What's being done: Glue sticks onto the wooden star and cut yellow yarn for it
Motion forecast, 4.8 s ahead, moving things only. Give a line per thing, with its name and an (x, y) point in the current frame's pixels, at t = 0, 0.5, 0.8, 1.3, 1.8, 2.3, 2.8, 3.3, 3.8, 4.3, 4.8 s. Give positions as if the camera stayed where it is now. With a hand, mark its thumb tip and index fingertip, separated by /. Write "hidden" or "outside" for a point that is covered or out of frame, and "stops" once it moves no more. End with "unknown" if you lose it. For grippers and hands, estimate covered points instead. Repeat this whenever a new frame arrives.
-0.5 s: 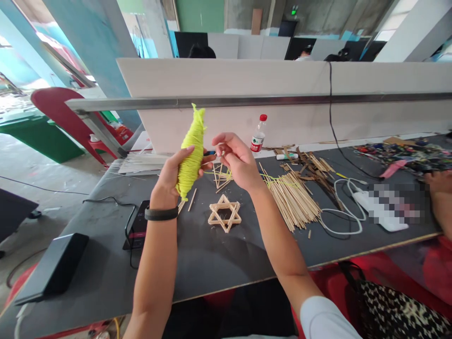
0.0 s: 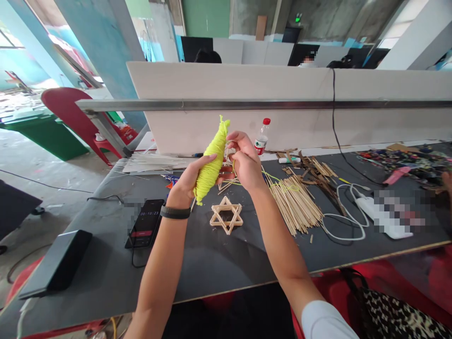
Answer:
yellow yarn skein: (213, 161) (204, 158) (198, 156) (187, 153) (190, 152) (192, 153) (192, 152) (192, 152) (188, 147) (184, 145) (183, 148)
right hand: (229, 155)/(224, 140) (237, 157)/(232, 141) (229, 163)/(221, 147) (214, 158)/(211, 162) (212, 157)/(209, 160) (215, 153)/(217, 158) (213, 163)/(214, 163) (210, 162)/(209, 165) (211, 160)/(211, 165) (206, 165)/(206, 169) (195, 172)/(197, 177)

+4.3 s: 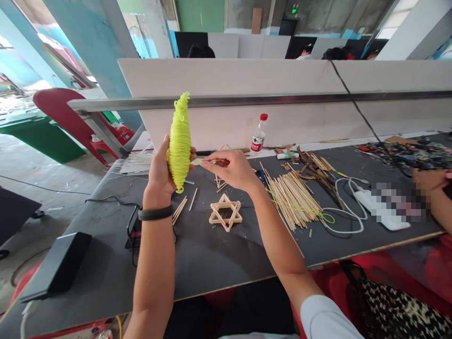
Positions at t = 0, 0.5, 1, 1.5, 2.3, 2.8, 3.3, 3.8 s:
yellow yarn skein: (179, 143) (179, 147) (183, 154) (181, 148) (189, 149) (187, 148) (185, 148) (177, 152)
left hand: (172, 134)/(190, 142) (179, 144)/(188, 146) (180, 142)/(194, 146) (187, 148)/(192, 149) (198, 153)/(199, 154) (198, 157)/(196, 155) (185, 148)/(186, 154) (176, 141)/(183, 146)
right hand: (202, 163)/(202, 167) (192, 171)/(194, 176) (219, 145)/(219, 147) (247, 132)/(244, 134) (199, 167)/(200, 170) (194, 166)/(199, 172) (221, 137)/(219, 148) (228, 136)/(228, 147)

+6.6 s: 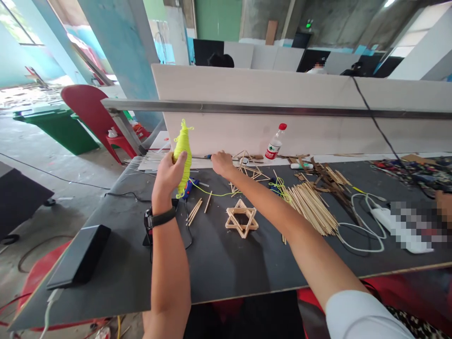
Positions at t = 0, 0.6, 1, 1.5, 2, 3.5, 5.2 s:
yellow yarn skein: (182, 158) (180, 154) (173, 151) (170, 147) (178, 146) stops
black and blue utility knife: (209, 156) (209, 156) (214, 158) (214, 129) (229, 155) (218, 161) (216, 181)
left hand: (187, 153)/(184, 159) (192, 157)/(184, 155) (185, 152)/(177, 154) (171, 134)/(175, 148) (185, 134)/(182, 143) (168, 127)/(185, 137) (175, 138)/(179, 141)
right hand: (218, 162)/(214, 162) (217, 161)/(216, 157) (219, 161)/(217, 155) (216, 132)/(213, 133) (228, 154)/(223, 145) (223, 155)/(220, 165) (226, 187)/(219, 180)

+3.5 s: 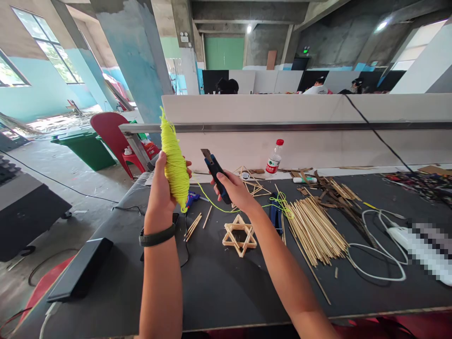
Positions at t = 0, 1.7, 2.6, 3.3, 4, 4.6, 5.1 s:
yellow yarn skein: (174, 162) (175, 164) (190, 172) (197, 174) (204, 171) (206, 172) (202, 170)
black and blue utility knife: (216, 176) (221, 196) (228, 185) (233, 181) (237, 181) (243, 180) (237, 179)
left hand: (166, 149)/(182, 156) (171, 158)/(177, 159) (192, 167)/(195, 174) (199, 166)/(200, 174) (205, 163)/(216, 162) (204, 161)/(213, 170) (204, 161)/(208, 168)
right hand: (215, 172)/(214, 181) (218, 202)/(213, 195) (224, 191)/(222, 182) (228, 186)/(225, 178) (232, 186)/(227, 180) (235, 184)/(232, 175) (230, 182)/(227, 175)

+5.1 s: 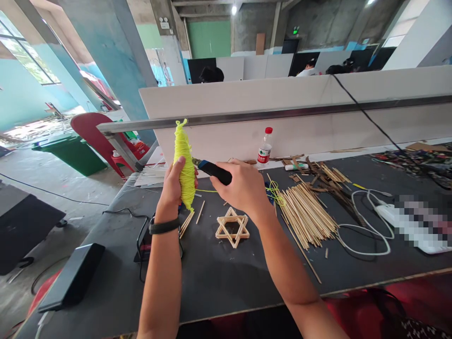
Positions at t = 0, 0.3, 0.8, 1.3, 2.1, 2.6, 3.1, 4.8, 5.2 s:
yellow yarn skein: (184, 166) (180, 166) (174, 165) (171, 165) (175, 164) (155, 170) (146, 165) (112, 169) (168, 168)
black and blue utility knife: (213, 171) (205, 171) (202, 171) (199, 170) (203, 168) (234, 143) (235, 158) (194, 181) (194, 181)
length of yellow yarn: hidden hidden hidden hidden hidden (249, 196) (266, 192) (208, 208) (228, 181)
left hand: (184, 156)/(191, 163) (182, 157)/(185, 161) (178, 156)/(179, 162) (174, 154)/(176, 162) (180, 154)/(177, 159) (148, 157)/(162, 160) (145, 153)/(158, 159) (101, 153)/(123, 158) (167, 149)/(176, 158)
right hand: (213, 176)/(211, 168) (204, 176)/(205, 169) (200, 177)/(202, 167) (198, 176)/(201, 166) (207, 170)/(210, 161) (234, 146)/(232, 154) (233, 145)/(229, 162) (185, 152)/(182, 159) (206, 174)/(214, 193)

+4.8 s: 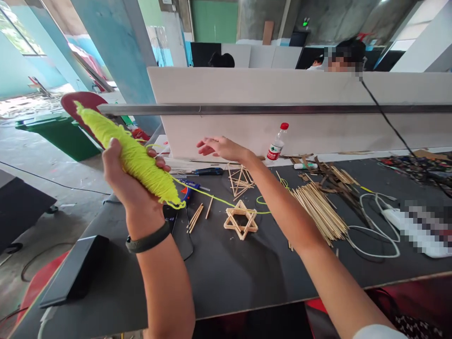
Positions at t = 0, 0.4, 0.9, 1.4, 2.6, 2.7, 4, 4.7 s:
yellow yarn skein: (131, 156) (192, 159) (179, 183) (157, 226) stops
length of yellow yarn: (237, 206) (248, 176) (289, 147) (259, 157) (292, 188) (291, 187) (263, 161) (237, 196)
left hand: (120, 135)/(141, 144) (194, 137)/(200, 149) unknown
right hand: (201, 142)/(197, 150) (240, 169)/(242, 189) (279, 143)/(273, 161) (250, 162)/(250, 179) (234, 178)/(244, 189) (233, 179)/(246, 190) (422, 137)/(406, 146) (245, 179)/(252, 195)

